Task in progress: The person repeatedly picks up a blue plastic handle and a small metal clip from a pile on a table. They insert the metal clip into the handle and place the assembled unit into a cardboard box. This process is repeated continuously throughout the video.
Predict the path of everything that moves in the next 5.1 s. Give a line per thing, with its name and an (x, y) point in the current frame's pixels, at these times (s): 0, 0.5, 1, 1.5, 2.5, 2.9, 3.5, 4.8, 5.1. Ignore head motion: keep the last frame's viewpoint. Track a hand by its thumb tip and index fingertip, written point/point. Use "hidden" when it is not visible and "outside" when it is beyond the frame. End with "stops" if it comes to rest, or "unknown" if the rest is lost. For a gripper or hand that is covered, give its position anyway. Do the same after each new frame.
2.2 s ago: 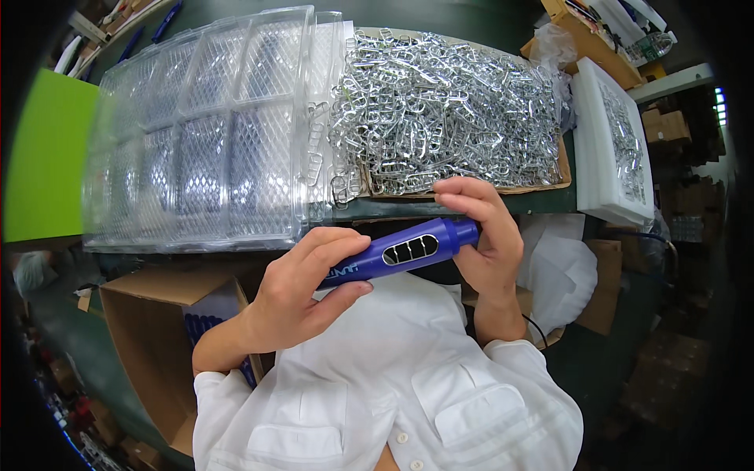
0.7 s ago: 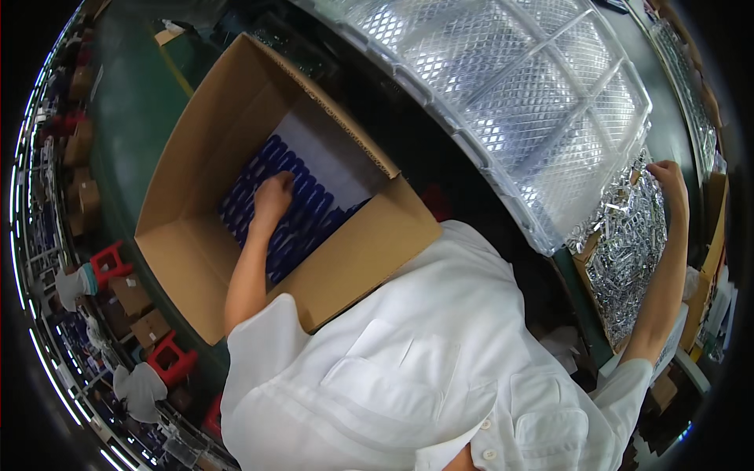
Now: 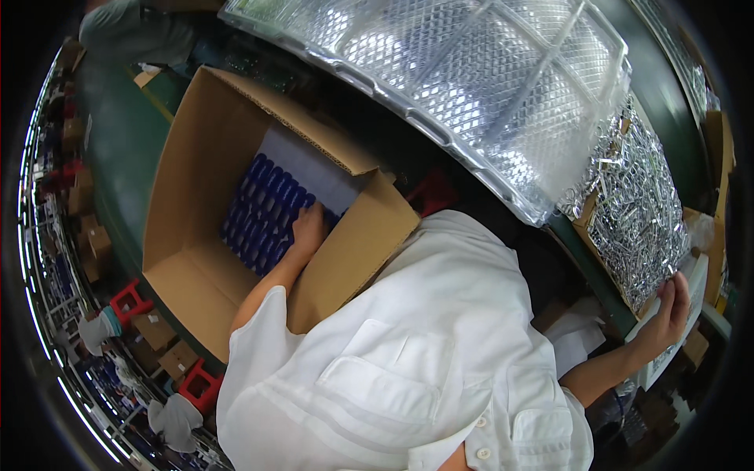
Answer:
blue plastic handle: hidden hidden hidden (269, 196) (540, 260) (549, 259) (555, 285) (662, 75) (662, 75)
small metal clip: (672, 272) (650, 299) (638, 302) (613, 301) (562, 277) (562, 268) (587, 291) hidden hidden
left hand: (324, 217)/(320, 208) (313, 174)/(321, 162) (321, 149)/(314, 143) (258, 187)/(270, 157) (536, 289)/(556, 270) (549, 279)/(554, 272) (547, 305)/(569, 281) (241, 184)/(236, 166) (263, 203)/(259, 193)
right hand: (673, 285)/(678, 273) (655, 312)/(662, 303) (640, 309)/(649, 304) (621, 306)/(634, 301) (579, 271)/(592, 273) (569, 272)/(581, 254) (585, 295)/(608, 285) (674, 146)/(674, 140) (643, 137)/(646, 131)

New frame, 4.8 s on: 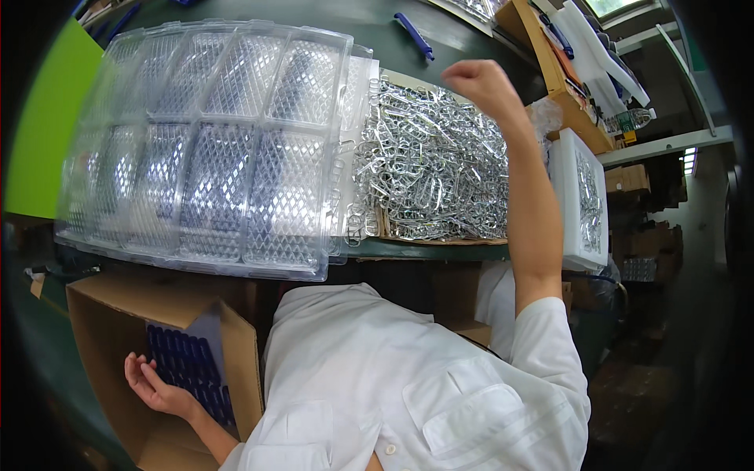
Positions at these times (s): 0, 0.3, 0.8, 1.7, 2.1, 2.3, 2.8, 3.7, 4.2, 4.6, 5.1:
blue plastic handle: hidden hidden hidden hidden (173, 327) (145, 360) (363, 298) (392, 296) (398, 288) (396, 278) (387, 273)
small metal clip: hidden hidden (471, 93) (478, 204) (485, 245) (480, 254) (440, 300) (397, 295) (394, 291) (392, 288) (382, 284)
left hand: (141, 366)/(130, 354) (175, 366)/(168, 359) (214, 357)/(206, 351) (191, 320)/(188, 305) (176, 331)/(169, 316) (145, 363)/(139, 347) (335, 314)/(359, 289) (365, 304)/(385, 287) (370, 303)/(388, 280) (377, 288)/(380, 287) (378, 281)/(380, 270)
right hand: (448, 79)/(447, 73) (412, 99)/(415, 90) (477, 92)/(474, 80) (480, 203)/(471, 180) (490, 245)/(489, 225) (483, 257)/(489, 243) (452, 293)/(460, 282) (414, 288)/(417, 280) (408, 277)/(421, 247) (400, 276)/(408, 261) (391, 269)/(399, 255)

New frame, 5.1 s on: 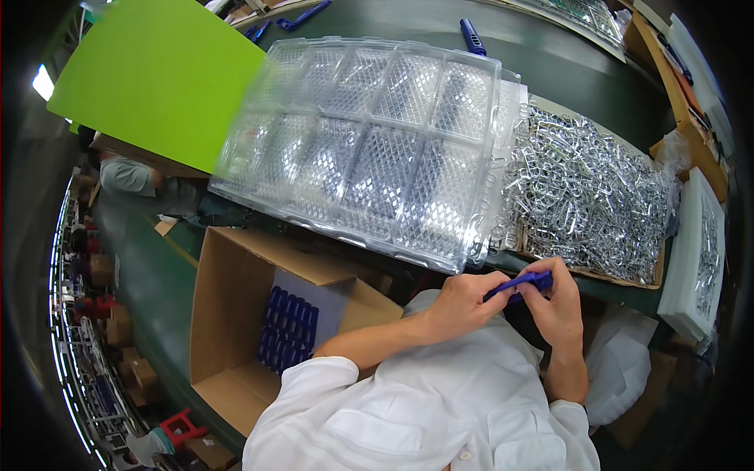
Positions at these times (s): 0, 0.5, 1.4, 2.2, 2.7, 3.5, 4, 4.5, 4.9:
blue plastic handle: (516, 286) (504, 283) (497, 310) (532, 245) (567, 60) stops
small metal clip: (509, 294) (501, 289) (505, 306) (554, 228) (563, 73) hidden hidden hidden hidden
small metal clip: hidden hidden hidden hidden hidden (629, 159) (628, 269) (604, 288) (585, 294)
left hand: (506, 293)/(511, 285) (498, 298)/(501, 285) (464, 324)/(480, 285) (380, 311)/(366, 279) (262, 304)/(257, 295) (313, 333)/(306, 326) (319, 331)/(311, 323) (323, 294)/(326, 281) (311, 301)/(309, 286)
right hand: (520, 284)/(531, 272) (518, 281)/(527, 266) (519, 332)/(529, 283) (568, 251)/(579, 208) (584, 113)/(586, 102) (628, 164)/(624, 152) (629, 274)/(631, 264) (609, 291)/(615, 269) (593, 294)/(597, 282)

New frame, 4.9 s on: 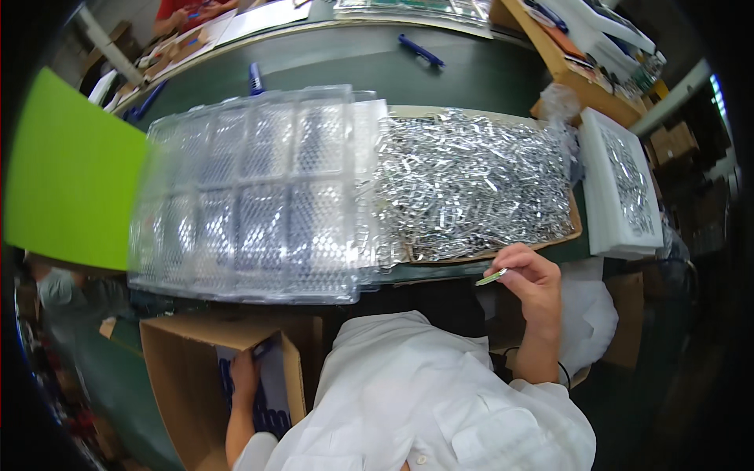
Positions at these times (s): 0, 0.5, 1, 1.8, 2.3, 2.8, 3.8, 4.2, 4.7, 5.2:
blue plastic handle: (253, 354) (324, 326) (437, 299) (434, 289) (434, 286) (434, 319) (397, 285) (390, 285) (450, 88) (447, 54)
small metal clip: (491, 277) (474, 277) (440, 298) (432, 290) (430, 293) (430, 313) (411, 283) (401, 283) (468, 80) hidden
left hand: (255, 363)/(248, 350) (302, 342)/(329, 318) (415, 323)/(433, 294) (416, 308)/(425, 289) (424, 295)/(429, 290) (419, 325)/(417, 280) (392, 313)/(372, 273) (384, 318)/(371, 285) (328, 322)/(298, 279) (300, 289)/(299, 269)
right hand: (500, 273)/(500, 261) (488, 266)/(491, 252) (456, 288)/(464, 283) (447, 277)/(456, 260) (438, 280)/(442, 265) (470, 311)/(461, 291) (438, 300)/(435, 255) (430, 298)/(422, 250) (483, 98)/(490, 85) (478, 139)/(478, 131)

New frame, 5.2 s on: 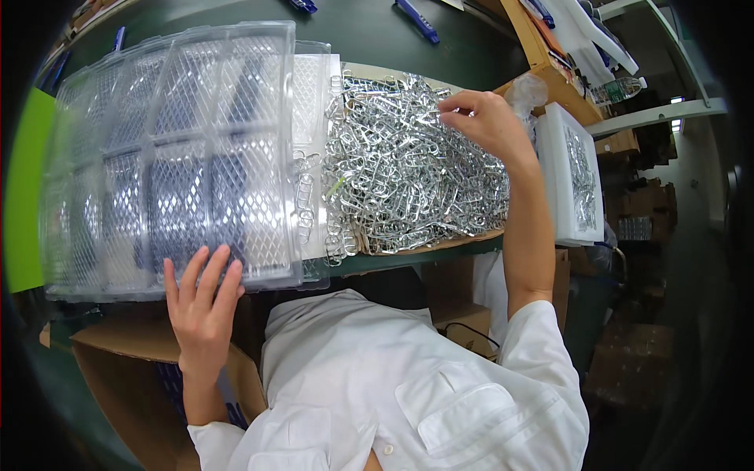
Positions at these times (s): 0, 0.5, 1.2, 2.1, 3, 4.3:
blue plastic handle: hidden hidden hidden (198, 339) (202, 349) (358, 284)
small metal clip: hidden hidden hidden (451, 266) (426, 288) (369, 311)
left hand: (236, 291)/(232, 269) (121, 413)/(111, 407) (203, 377)/(190, 374) (202, 335)/(186, 343) (197, 382)/(202, 335) (364, 320)/(371, 301)
right hand: (446, 115)/(444, 105) (429, 123)/(431, 112) (492, 168)/(489, 144) (457, 268)/(462, 262) (439, 279)/(445, 261) (378, 302)/(380, 279)

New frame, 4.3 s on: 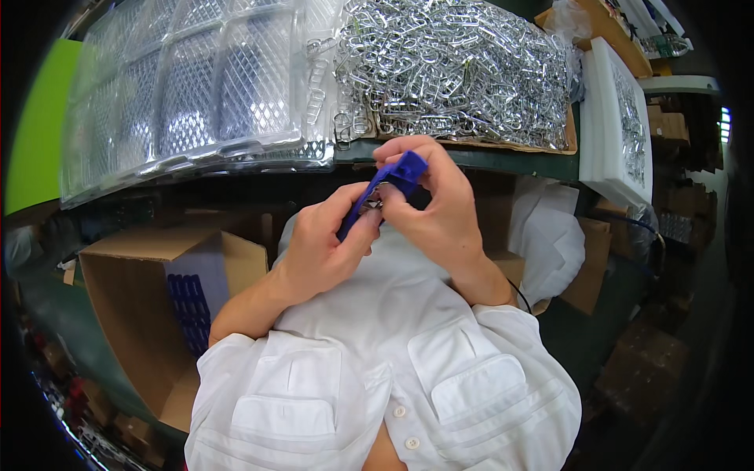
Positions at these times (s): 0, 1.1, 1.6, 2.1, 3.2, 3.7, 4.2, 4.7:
blue plastic handle: (379, 195) (380, 201) outside outside outside outside outside hidden
blue plastic handle: hidden hidden hidden hidden hidden (159, 300) (352, 164) (415, 196)
small metal clip: (375, 200) (387, 191) hidden hidden hidden hidden hidden hidden
small metal clip: hidden hidden hidden hidden (466, 136) (462, 147) (453, 180) (418, 195)
left hand: (368, 212)/(380, 192) (314, 246)/(268, 170) (152, 301)/(142, 290) (203, 310)/(196, 307) (206, 270)/(206, 255) (153, 305)/(153, 285) (313, 175)/(357, 153) (380, 221)/(407, 191)
right hand: (386, 190)/(389, 159) (423, 208)/(433, 142) outside (488, 29)/(482, 18) (476, 130)/(469, 108) (464, 138)/(455, 110) (469, 185)/(467, 159) (442, 187)/(450, 171)

